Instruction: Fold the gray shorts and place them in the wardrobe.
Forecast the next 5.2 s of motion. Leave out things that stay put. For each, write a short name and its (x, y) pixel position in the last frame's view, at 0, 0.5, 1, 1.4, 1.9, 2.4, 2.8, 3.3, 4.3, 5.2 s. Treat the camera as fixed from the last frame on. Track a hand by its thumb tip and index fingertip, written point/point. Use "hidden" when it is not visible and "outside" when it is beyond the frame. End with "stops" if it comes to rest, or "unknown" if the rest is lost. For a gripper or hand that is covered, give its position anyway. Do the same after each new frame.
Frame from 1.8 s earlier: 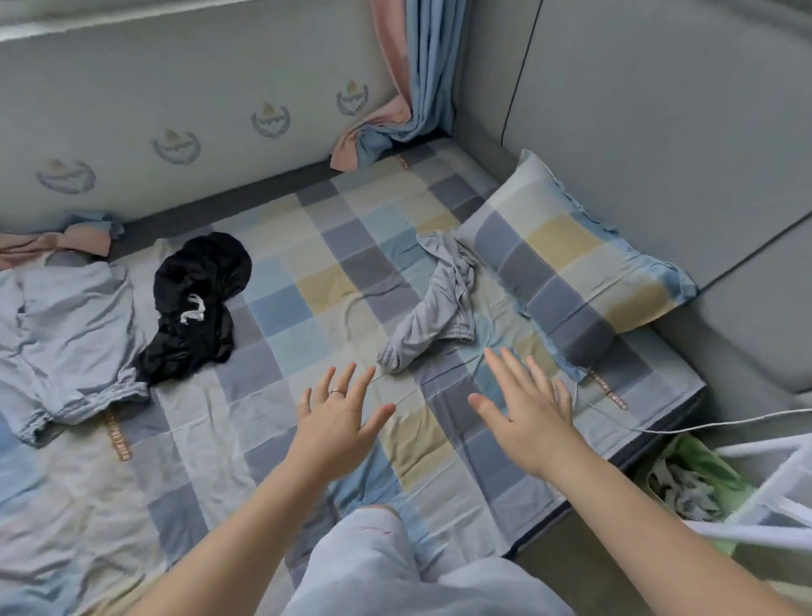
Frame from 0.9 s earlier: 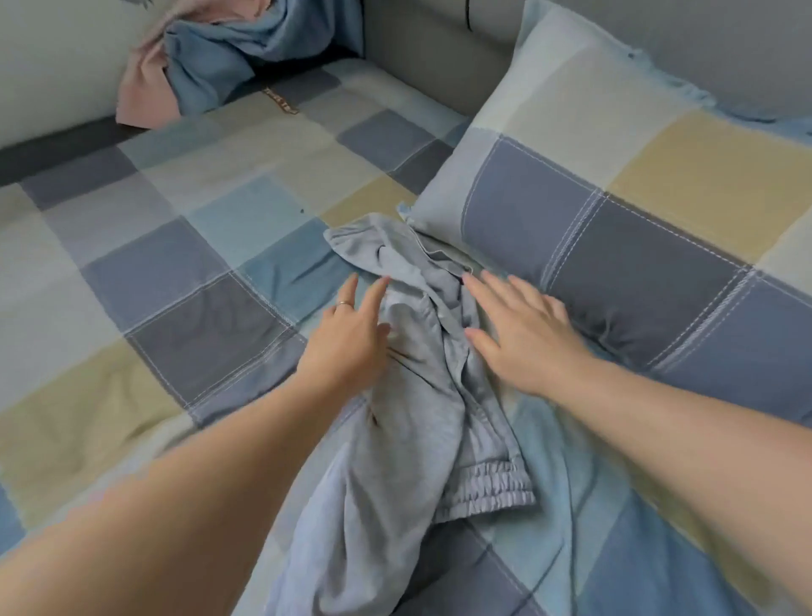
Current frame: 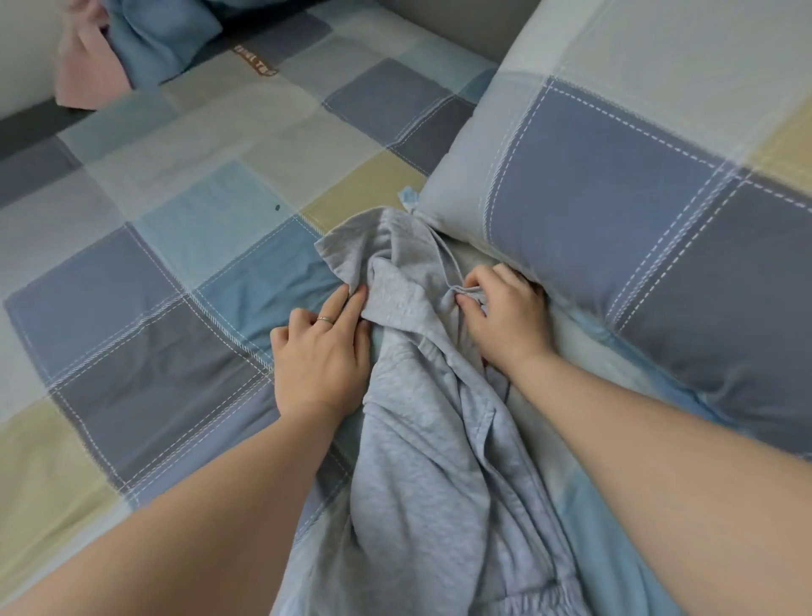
gray drawstring shorts: (425, 419) (430, 597) hidden hidden hidden hidden hidden hidden hidden hidden
left hand: (360, 321)/(358, 293) (381, 511)/(395, 451) unknown
right hand: (462, 295)/(469, 294) (653, 552)/(718, 584) unknown

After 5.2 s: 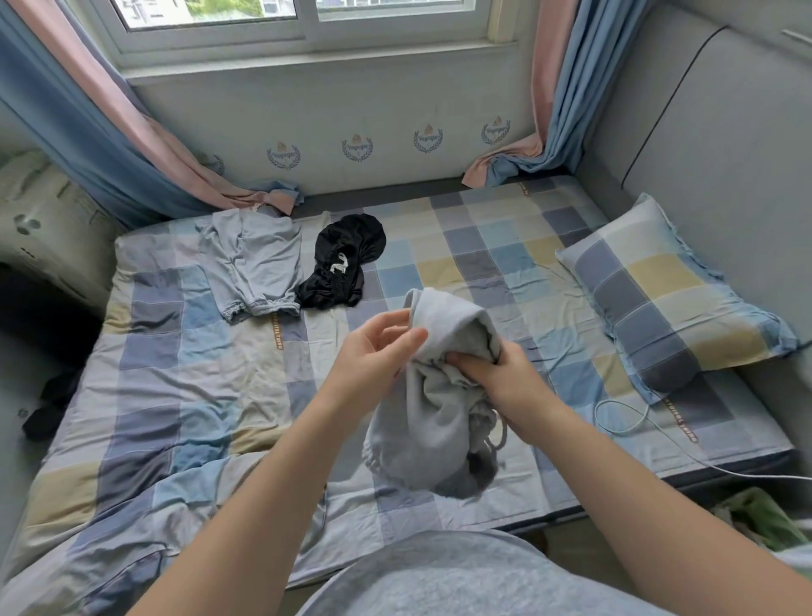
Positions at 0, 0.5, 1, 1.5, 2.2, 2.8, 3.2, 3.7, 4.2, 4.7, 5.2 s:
gray drawstring shorts: (438, 394) (460, 353) (399, 407) (437, 384) (424, 383) (385, 402) (404, 403) (394, 400) (398, 385) (391, 367) (394, 379)
left hand: (424, 328)/(423, 315) (432, 370)/(427, 348) (394, 338)/(422, 345) (348, 303)/(386, 317) (367, 335)/(385, 331) (331, 331)/(361, 317) (285, 385)/(301, 373) (281, 400)/(288, 387) (290, 357)/(292, 348) (276, 336)/(280, 354) (315, 337)/(337, 342)
right hand: (446, 354)/(442, 347) (476, 309)/(460, 297) (423, 401)/(424, 329) (432, 327)/(429, 332) (488, 394)/(487, 392) (423, 341)/(421, 335) (512, 351)/(499, 348) (509, 355)/(504, 351) (504, 345)/(498, 327) (509, 314)/(512, 321) (464, 319)/(467, 320)

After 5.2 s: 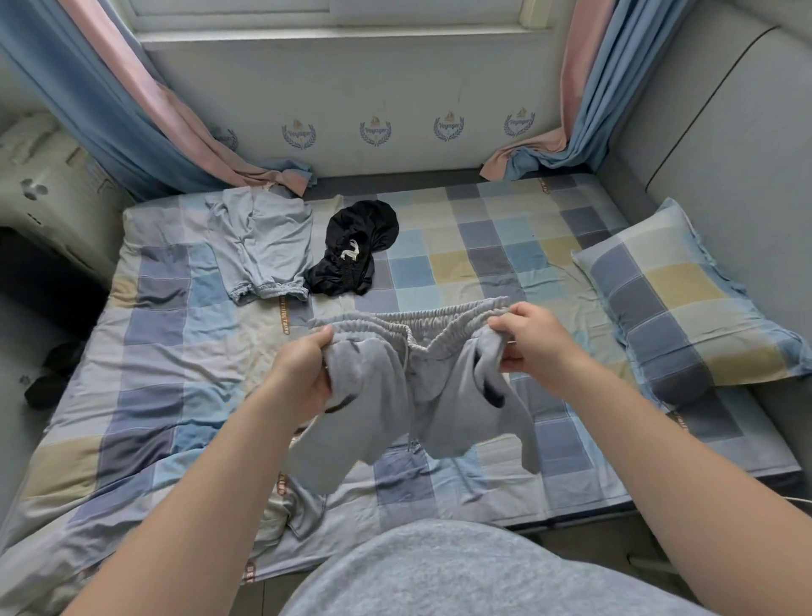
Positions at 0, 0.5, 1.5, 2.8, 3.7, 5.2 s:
gray drawstring shorts: (412, 381) (419, 372) (434, 409) (449, 465) (444, 462) (446, 496)
left hand: (332, 332)/(354, 339) (422, 359)/(418, 326) (392, 368)/(398, 347) (423, 576)/(429, 564) (411, 446)/(408, 443) (414, 460)/(403, 467)
right hand: (489, 323)/(493, 325) (443, 331)/(417, 330) (467, 366)/(468, 351) (492, 555)/(486, 548) (458, 431)/(464, 431) (478, 475)/(484, 479)

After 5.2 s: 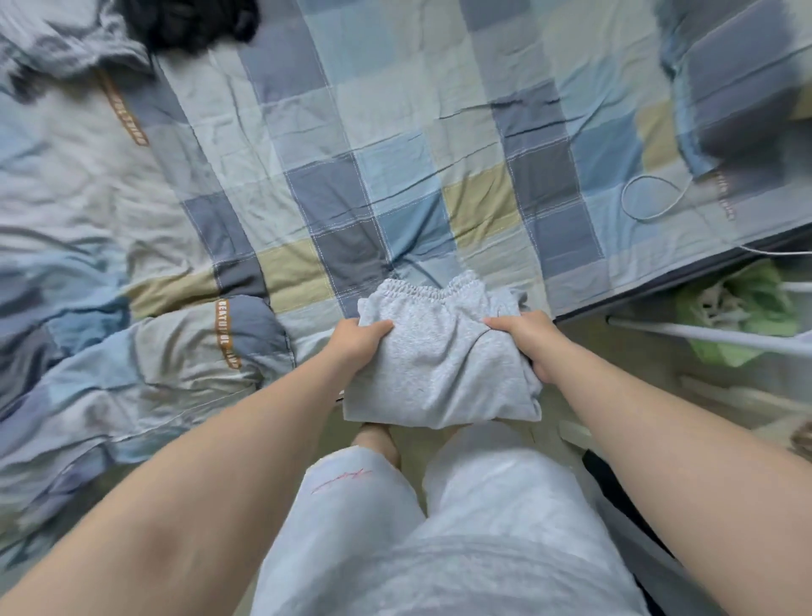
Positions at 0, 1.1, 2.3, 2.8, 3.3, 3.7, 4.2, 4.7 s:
gray drawstring shorts: (440, 356) outside outside outside outside outside outside outside
left hand: (391, 319)/(378, 327) outside outside outside outside outside outside outside
right hand: (482, 323)/(488, 322) outside outside outside outside outside outside outside

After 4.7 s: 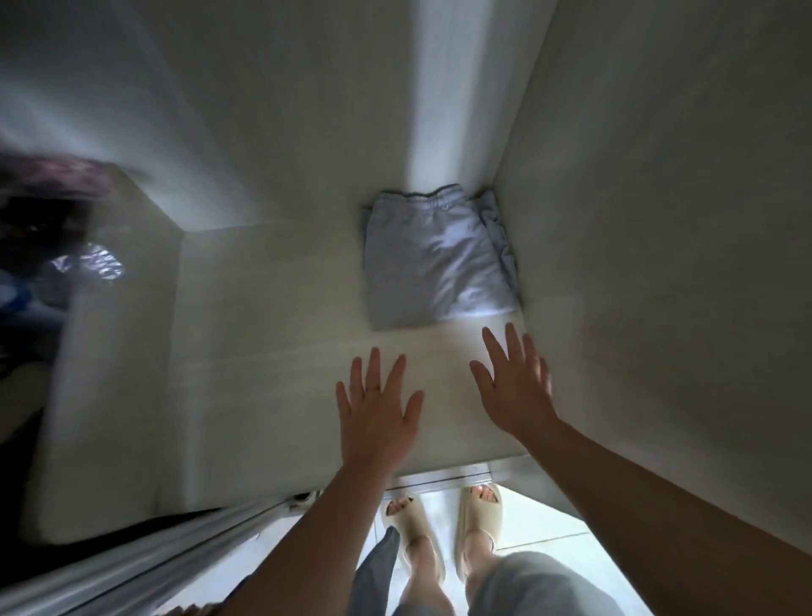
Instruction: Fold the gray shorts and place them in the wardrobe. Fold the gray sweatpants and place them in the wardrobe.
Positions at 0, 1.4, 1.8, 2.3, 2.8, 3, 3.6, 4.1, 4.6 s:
left hand: (416, 392)/(398, 356) outside unknown
right hand: (474, 362)/(486, 330) outside unknown

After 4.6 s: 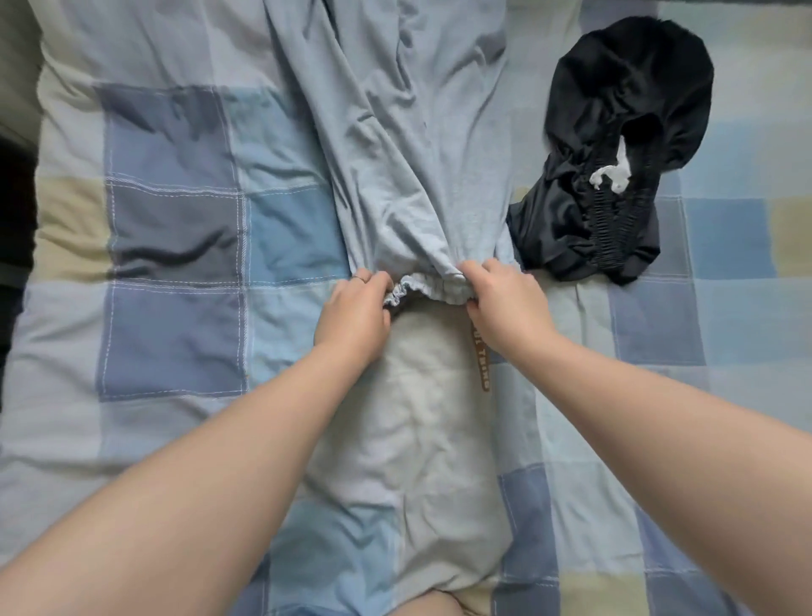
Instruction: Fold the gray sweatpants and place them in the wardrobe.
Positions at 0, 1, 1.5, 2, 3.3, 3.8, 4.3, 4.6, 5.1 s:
light gray sweatpants: (400, 140) (443, 394) (444, 362) (445, 362) hidden hidden hidden hidden hidden
left hand: (378, 308)/(386, 289) (402, 394)/(386, 366) (381, 273)/(356, 219) (364, 252)/(348, 229) unknown
right hand: (479, 298)/(465, 275) (489, 416)/(500, 358) (444, 241)/(448, 176) (449, 214)/(467, 221) unknown

